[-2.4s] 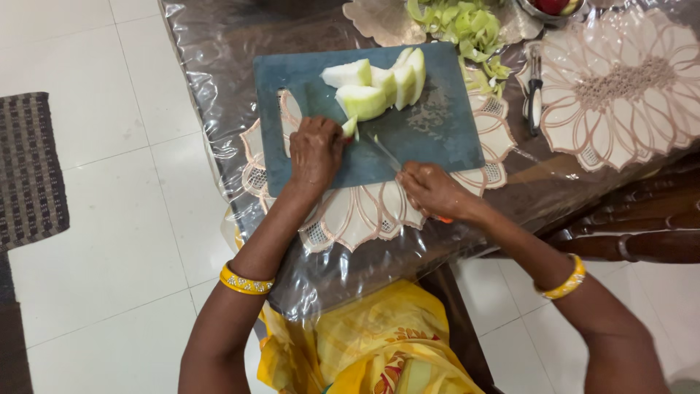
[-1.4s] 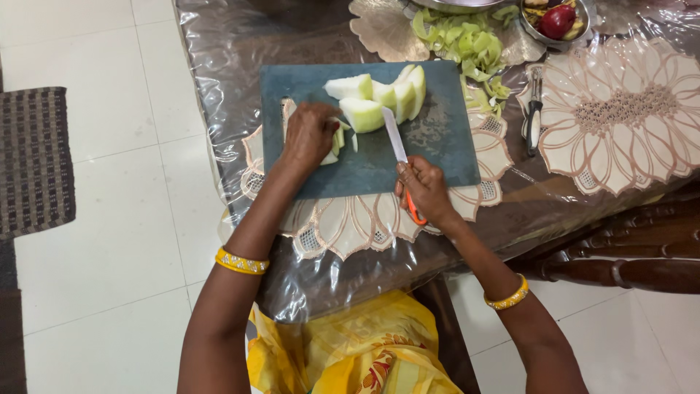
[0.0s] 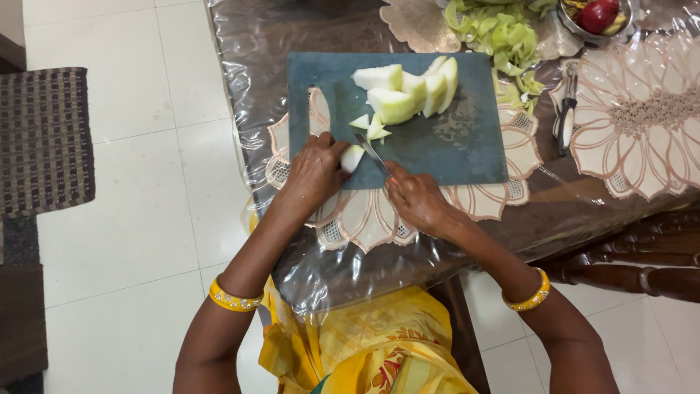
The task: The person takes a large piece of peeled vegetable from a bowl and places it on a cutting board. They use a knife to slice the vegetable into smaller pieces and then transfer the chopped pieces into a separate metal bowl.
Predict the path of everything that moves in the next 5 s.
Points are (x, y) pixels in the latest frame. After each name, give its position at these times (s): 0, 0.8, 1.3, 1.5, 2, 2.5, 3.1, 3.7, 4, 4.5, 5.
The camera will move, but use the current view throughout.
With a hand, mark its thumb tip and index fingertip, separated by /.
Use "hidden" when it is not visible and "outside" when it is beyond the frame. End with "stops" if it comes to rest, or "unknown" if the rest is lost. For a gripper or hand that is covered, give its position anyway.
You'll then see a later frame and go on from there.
orange-handled knife: (386, 167) (383, 166) (376, 155) (382, 161) (384, 155) (400, 177) (383, 161) (378, 162) (402, 187) (388, 174) (373, 170)
small peeled gourd wedge: (351, 159) (348, 150) (350, 146) stops
left hand: (345, 176)/(349, 145) (345, 172)/(341, 140) (356, 161)/(334, 146) (356, 160)/(337, 142) (352, 158)/(344, 138) (353, 157)/(340, 145) (354, 158)/(341, 145) (348, 158)/(338, 144) (348, 158)/(337, 146) (344, 155)/(338, 147) (341, 154)/(336, 148)
right hand: (388, 185)/(387, 161) (384, 178)/(387, 167) (377, 164)/(382, 161) (381, 171)/(390, 166) (384, 166)/(395, 165) (411, 196)/(413, 192) (382, 172)/(391, 173) (377, 172)/(386, 176) (404, 196)/(407, 193) (394, 188)/(398, 188) (377, 180)/(383, 181)

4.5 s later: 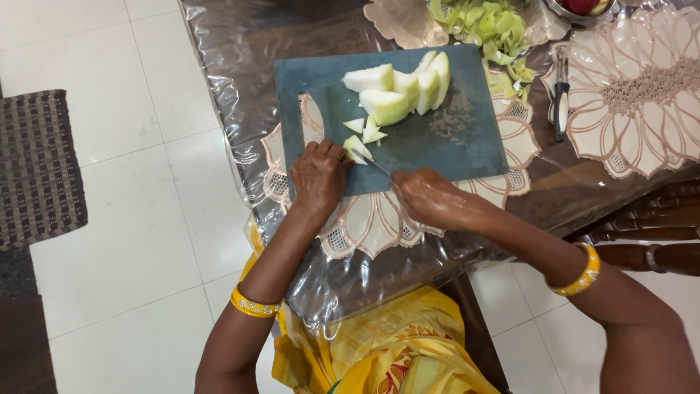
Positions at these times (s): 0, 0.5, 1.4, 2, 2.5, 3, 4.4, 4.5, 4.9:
orange-handled knife: (394, 177) (378, 175) (384, 174) (421, 164) (429, 161) (422, 167) (381, 167) (387, 165) (389, 166)
small peeled gourd wedge: (357, 150) (356, 151) (355, 148) (363, 152) (369, 156) (369, 156) (373, 138) stops
thick pale green gourd chunk: (384, 107) (384, 107) (384, 107) (384, 107) (388, 109) (345, 91) (353, 160) stops
left hand: (349, 163)/(342, 155) (345, 161)/(340, 156) (342, 158)/(338, 160) (356, 152)/(351, 147) (381, 125)/(378, 97) (351, 97)/(332, 84) (350, 176)/(340, 148) stops
right hand: (401, 191)/(405, 191) (384, 185)/(389, 185) (388, 187)/(394, 186) (419, 171)/(428, 176) (429, 165)/(422, 168) (423, 174)/(420, 164) (382, 172)/(389, 174) (389, 172)/(394, 169) (391, 177)/(396, 171)

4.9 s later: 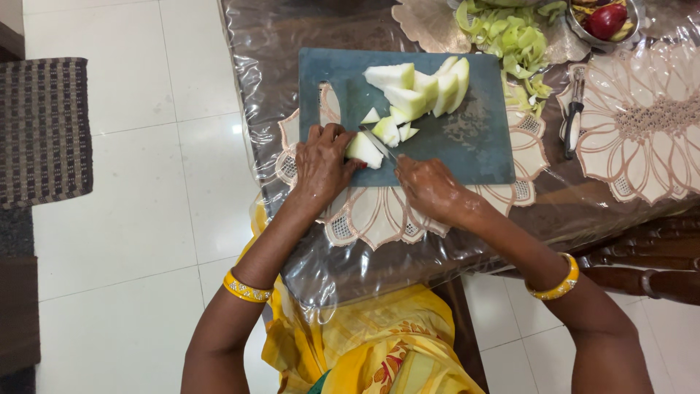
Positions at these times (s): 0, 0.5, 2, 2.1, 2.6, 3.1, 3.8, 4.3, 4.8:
orange-handled knife: (397, 162) (397, 164) (418, 177) (404, 165) (390, 159) (397, 161) (389, 155) (415, 184) (384, 159)
left hand: (360, 166)/(355, 135) (360, 165)/(354, 138) (358, 161)/(356, 144) (357, 160)/(355, 148) (354, 158)/(355, 149) (351, 156)/(353, 151) (348, 157)/(352, 152) stops
right hand: (398, 173)/(404, 168) (416, 181)/(409, 174) (421, 187)/(426, 181) (409, 178)/(410, 172) (395, 173)/(397, 169) (401, 175)/(407, 174) (386, 167)/(394, 165) (419, 194)/(421, 192) (383, 166)/(390, 163)

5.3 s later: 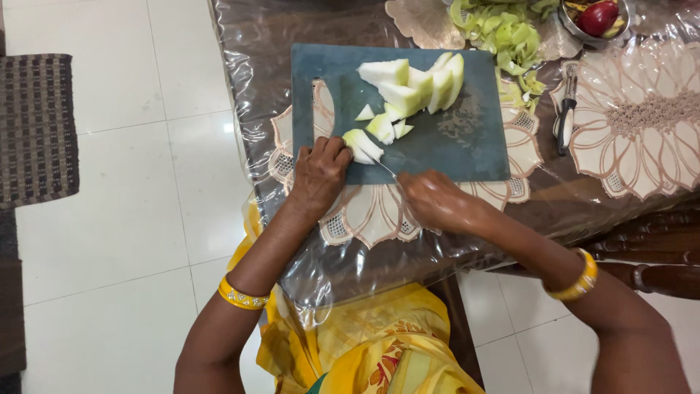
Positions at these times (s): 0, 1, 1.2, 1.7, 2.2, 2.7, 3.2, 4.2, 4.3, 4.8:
orange-handled knife: (397, 177) (396, 174) (417, 194) (377, 165) (391, 181) (385, 174) (376, 169) (399, 169) (400, 169) (394, 171)
thick pale green gourd chunk: (362, 147) (362, 143) (361, 146) (359, 145) (360, 144) (361, 146) (363, 144) (367, 137) (373, 135) (373, 135)
left hand: (340, 157)/(346, 153) (340, 159)/(346, 153) (345, 158)/(347, 154) (343, 160)/(343, 158) (341, 161)/(343, 159) (346, 160)/(341, 159) (345, 163)/(344, 161) (354, 152)/(349, 145) (351, 156)/(347, 146) (345, 155)/(343, 142)
right hand: (407, 191)/(408, 187) (407, 192)/(406, 184) (420, 206)/(426, 200) (377, 176)/(389, 174) (398, 192)/(404, 192) (386, 182)/(397, 182) (387, 181)/(386, 180) (398, 178)/(412, 182) (398, 177)/(412, 182) (394, 178)/(405, 185)

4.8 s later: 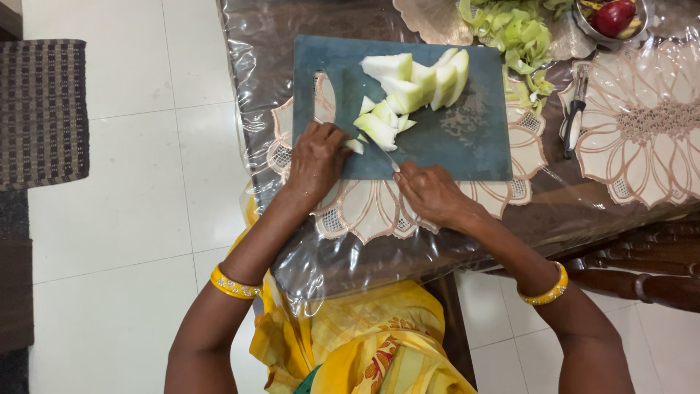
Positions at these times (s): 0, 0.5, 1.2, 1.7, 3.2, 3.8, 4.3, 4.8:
orange-handled knife: (397, 169) (389, 163) (381, 161) (429, 171) (401, 163) (408, 140) (415, 175) (412, 159)
thick pale green gourd chunk: (376, 131) (376, 131) (376, 131) (376, 131) (376, 131) (387, 108) stops
white triangular gourd chunk: (388, 67) (388, 67) (388, 67) (388, 67) (331, 129) (353, 134) (361, 150) (356, 131)
left hand: (348, 151)/(346, 138) (347, 147)/(344, 146) (346, 147)/(342, 147) (344, 144)/(340, 144) (327, 118)/(314, 105) (342, 129)/(334, 108) (345, 167)/(366, 113) (358, 154)/(339, 108)
right hand: (397, 176)/(408, 183) (389, 174)/(399, 172) (378, 169)/(389, 170) (429, 177)/(435, 182) (401, 172)/(410, 174) (405, 144)/(417, 151) (414, 183)/(428, 186) (410, 168)/(416, 167)

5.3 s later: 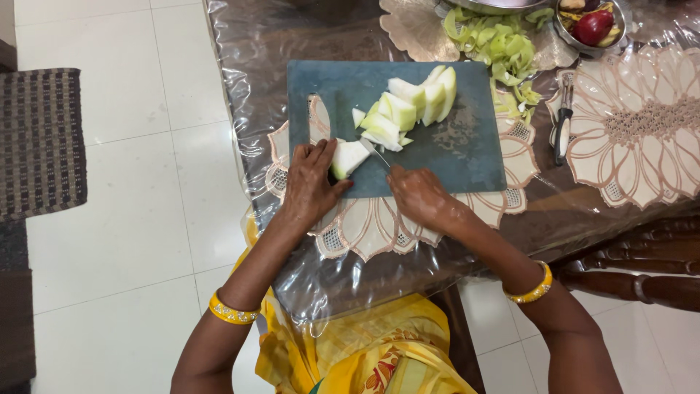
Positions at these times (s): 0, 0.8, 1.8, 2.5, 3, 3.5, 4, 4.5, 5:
orange-handled knife: (390, 167) (386, 168) (382, 175) (383, 177) (384, 192) (385, 169) (395, 169) (391, 166) (384, 164)
white triangular gourd chunk: (349, 158) (345, 157) (344, 161) (344, 161) (345, 161) (340, 171) (355, 158) stops
left hand: (349, 186)/(331, 138) (347, 187)/(330, 140) (349, 189)/(332, 141) (349, 188)/(332, 142) (349, 185)/(331, 142) (332, 188)/(341, 148) (356, 183)/(342, 142) (357, 177)/(342, 147) (358, 176)/(346, 154)
right hand: (389, 179)/(397, 183) (384, 179)/(391, 182) (388, 193)/(392, 192) (384, 191)/(393, 193) (390, 205)/(396, 210) (388, 182)/(394, 186) (396, 180)/(404, 182) (389, 176)/(399, 179) (385, 175)/(395, 180)

